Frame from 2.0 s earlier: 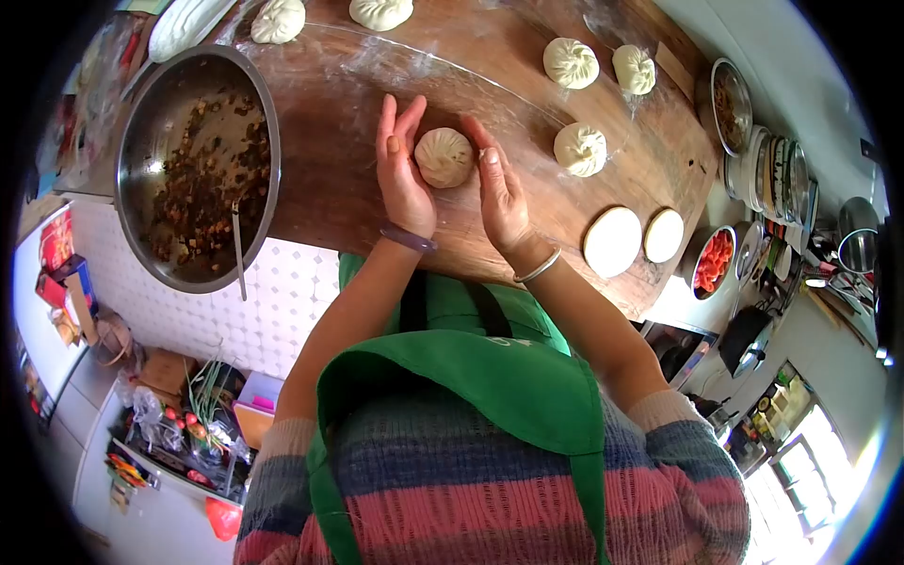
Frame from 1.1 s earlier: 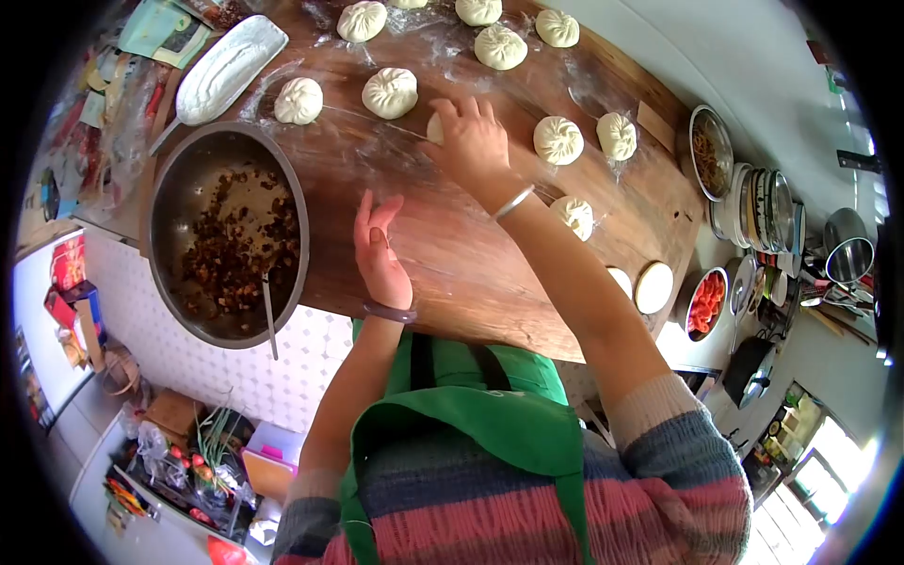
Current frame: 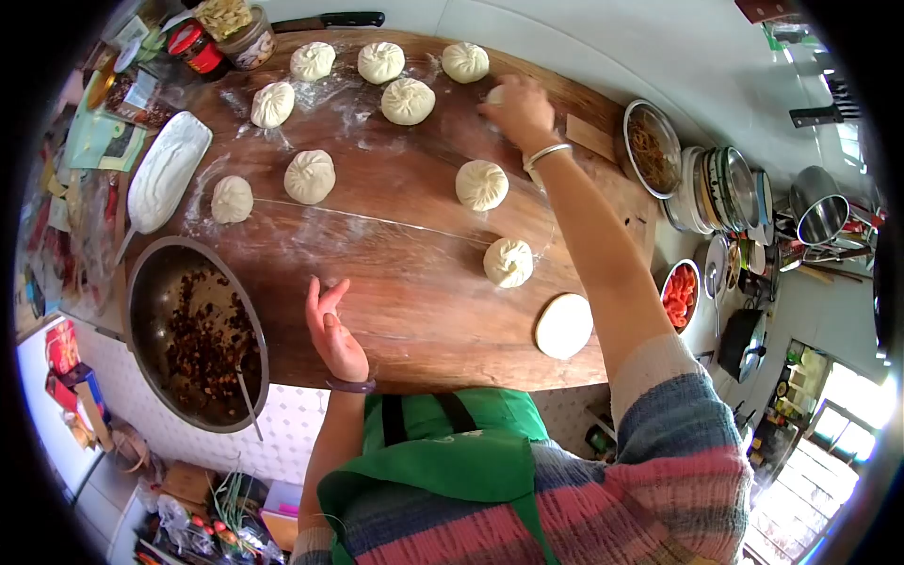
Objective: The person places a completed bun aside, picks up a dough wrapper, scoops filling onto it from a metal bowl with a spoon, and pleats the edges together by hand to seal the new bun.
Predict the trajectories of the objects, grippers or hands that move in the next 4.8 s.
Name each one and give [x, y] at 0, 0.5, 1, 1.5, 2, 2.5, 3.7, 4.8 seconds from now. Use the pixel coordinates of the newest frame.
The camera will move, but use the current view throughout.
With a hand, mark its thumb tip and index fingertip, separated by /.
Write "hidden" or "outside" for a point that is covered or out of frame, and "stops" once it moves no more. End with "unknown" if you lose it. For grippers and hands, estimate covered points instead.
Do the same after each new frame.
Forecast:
round dough wrapper: [564, 326] [564, 326] [562, 329] [259, 442] [131, 397] [144, 387] [135, 393] [138, 370]
metal spoon: [244, 393] [244, 393] [244, 393] [244, 393] [234, 385] [173, 332] [214, 342] [144, 375]
left hand: [325, 316]/[315, 278] [338, 324]/[335, 284] [383, 373]/[396, 330] [161, 406]/[228, 392] [103, 424]/[113, 378] [120, 409]/[122, 369] [108, 417]/[117, 370] [101, 370]/[108, 340]
right hand: [481, 109]/[502, 83] [584, 310]/[596, 298] [565, 336]/[578, 334] [310, 440]/[307, 407] [249, 432]/[230, 419] [164, 350]/[148, 345] [199, 343]/[199, 345] [172, 433]/[135, 434]

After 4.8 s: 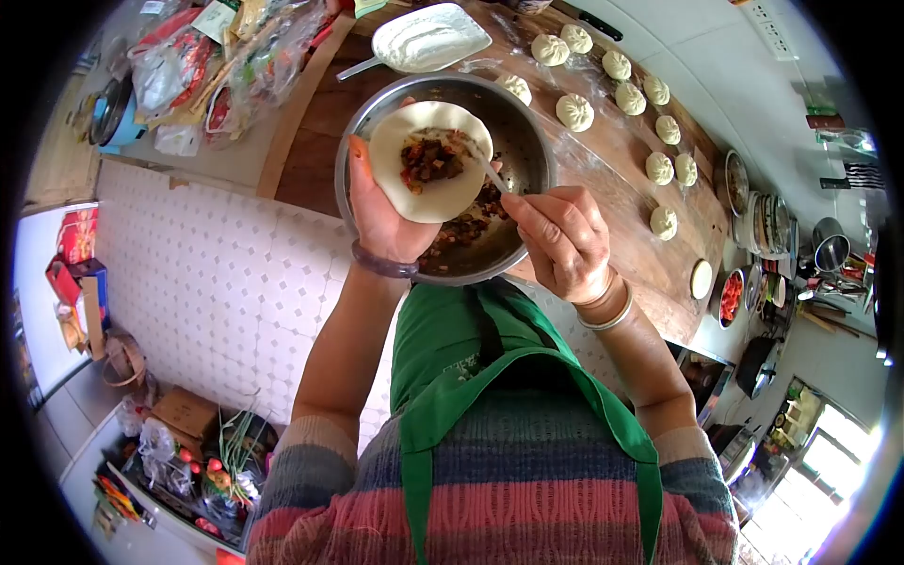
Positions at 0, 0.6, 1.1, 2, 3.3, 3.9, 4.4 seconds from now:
round dough wrapper: [431, 161] [308, 191] [310, 194] [337, 179] [338, 169] [321, 179] [306, 180]
metal spoon: [480, 160] [461, 153] [451, 206] [489, 158] [525, 167] [445, 210] [460, 182]
left hand: [351, 135]/[417, 106] [238, 196]/[289, 149] [237, 208]/[284, 155] [263, 174]/[314, 131] [265, 167]/[317, 119] [247, 189]/[292, 138] [233, 188]/[281, 138]
right hand: [525, 224]/[511, 194] [470, 152]/[458, 140] [466, 201]/[457, 198] [537, 149]/[511, 149] [546, 179]/[539, 167] [463, 198]/[447, 201] [493, 173]/[475, 171]

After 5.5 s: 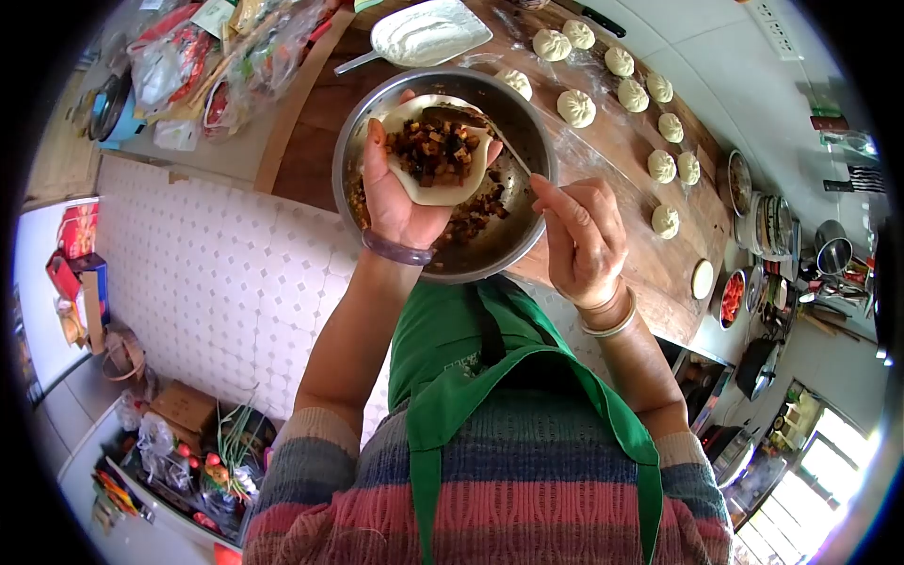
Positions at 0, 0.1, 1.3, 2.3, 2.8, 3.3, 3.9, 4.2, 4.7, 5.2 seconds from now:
round dough wrapper: [435, 150] [432, 149] [320, 184] [424, 145] [448, 143] [451, 149] [442, 155] [436, 154] [324, 160] [302, 181]
metal spoon: [504, 143] [506, 140] [433, 207] [495, 141] [493, 147] [528, 144] [524, 132] [498, 148] [488, 161] [433, 190]
left hand: [371, 120]/[418, 94] [366, 122]/[412, 94] [264, 182]/[292, 141] [361, 119]/[405, 90] [389, 108]/[429, 84] [395, 113]/[437, 88] [395, 120]/[429, 94] [385, 121]/[421, 95] [269, 145]/[299, 109] [251, 174]/[276, 137]
right hand: [544, 205]/[538, 179] [549, 210]/[545, 184] [462, 201]/[446, 201] [525, 196]/[523, 161] [530, 223]/[522, 191] [603, 156]/[574, 148] [603, 143]/[574, 134] [571, 156]/[546, 150] [521, 167]/[512, 158] [462, 180]/[446, 183]

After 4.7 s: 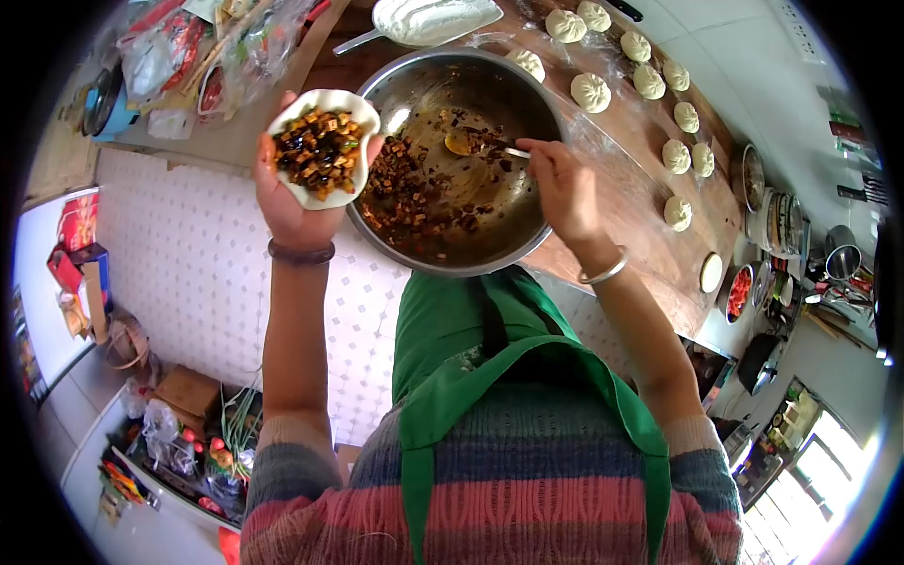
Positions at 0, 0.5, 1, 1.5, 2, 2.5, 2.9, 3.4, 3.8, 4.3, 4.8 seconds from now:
round dough wrapper: [322, 148] [299, 171] [349, 149] [436, 142] [437, 150] [430, 153] [412, 165] [458, 167] [499, 184] [519, 195] [525, 203]
metal spoon: [500, 148] [442, 178] [509, 124] [527, 134] [547, 122] [561, 120] [516, 213] [540, 246] stops
left hand: [262, 135]/[293, 95] [244, 166]/[269, 124] [292, 130]/[327, 95] [381, 106]/[419, 78] [380, 110]/[422, 83] [368, 118]/[414, 86] [352, 131]/[395, 101] [398, 120]/[451, 97] [442, 125]/[503, 108] [471, 128]/[528, 121] [492, 136]/[547, 134]
right hand: [534, 155]/[525, 145] [471, 167]/[453, 170] [583, 130]/[554, 123] [582, 166]/[563, 146] [617, 150]/[589, 133] [647, 150]/[615, 132] [541, 249]/[530, 230] [543, 245]/[546, 220] [549, 206]/[559, 187] [575, 197]/[575, 186] [575, 207]/[573, 191]

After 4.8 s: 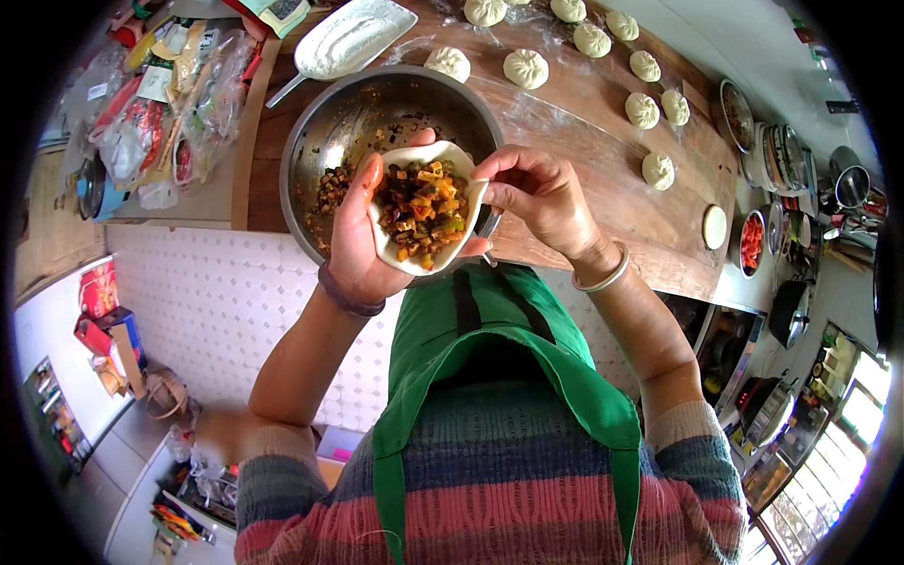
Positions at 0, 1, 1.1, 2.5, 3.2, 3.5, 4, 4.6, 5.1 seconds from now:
round dough wrapper: [422, 208] [421, 210] [420, 211] [420, 204] [424, 205] [428, 207] [430, 201] [434, 196] [443, 178]
left hand: [368, 157]/[429, 133] [405, 179]/[438, 164] [423, 196]/[438, 170] [446, 206]/[454, 177] [448, 183]/[457, 175] [456, 190]/[466, 178] [455, 183]/[464, 179] [457, 178]/[468, 169] [457, 161]/[472, 149]
right hand: [482, 196]/[476, 181] [483, 205]/[480, 190] [480, 206]/[475, 193] [470, 205]/[469, 189] [474, 204]/[472, 191] [478, 202]/[475, 191] [479, 187]/[478, 176] [480, 193]/[479, 179] [490, 182]/[491, 171]

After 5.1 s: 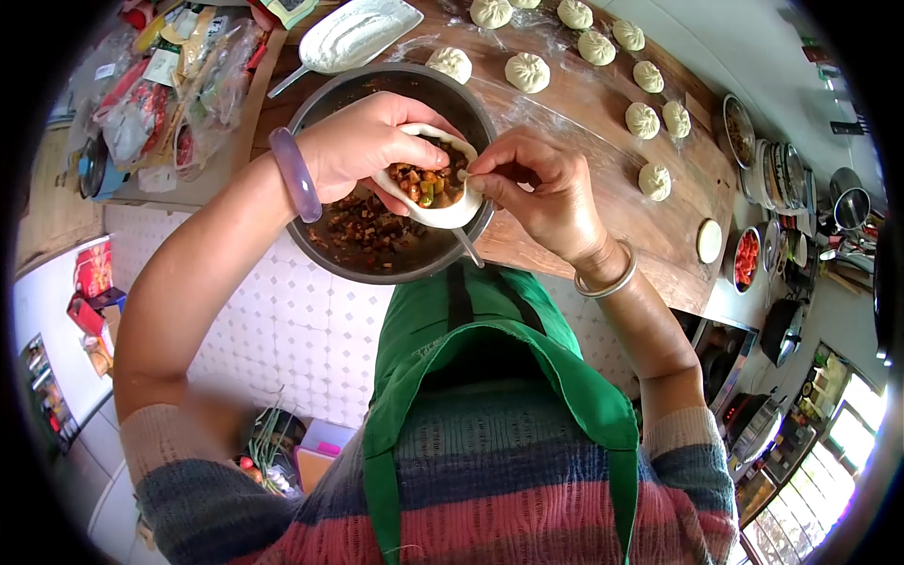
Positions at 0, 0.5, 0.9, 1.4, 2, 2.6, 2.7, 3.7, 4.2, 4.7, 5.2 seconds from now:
round dough wrapper: [432, 177] [445, 162] [457, 149] [448, 135] [453, 148] [463, 148] [461, 155] [463, 199] [484, 188] [502, 164] [516, 175]
left hand: [446, 160]/[463, 149] [451, 97]/[460, 139] [400, 51]/[467, 112] [463, 111]/[478, 96] [471, 136]/[492, 123] [476, 121]/[499, 115] [476, 132]/[500, 126] [477, 181]/[508, 171] [454, 92]/[497, 134] [507, 141]/[523, 122] [529, 161]/[549, 143]
right hand: [479, 183]/[480, 171] [494, 166]/[495, 157] [504, 155]/[508, 150] [490, 154]/[495, 143] [499, 157]/[505, 139] [510, 157]/[515, 139] [509, 158]/[516, 139] [505, 196]/[504, 179] [525, 177]/[534, 169] [537, 178]/[545, 164] [552, 184]/[559, 168]

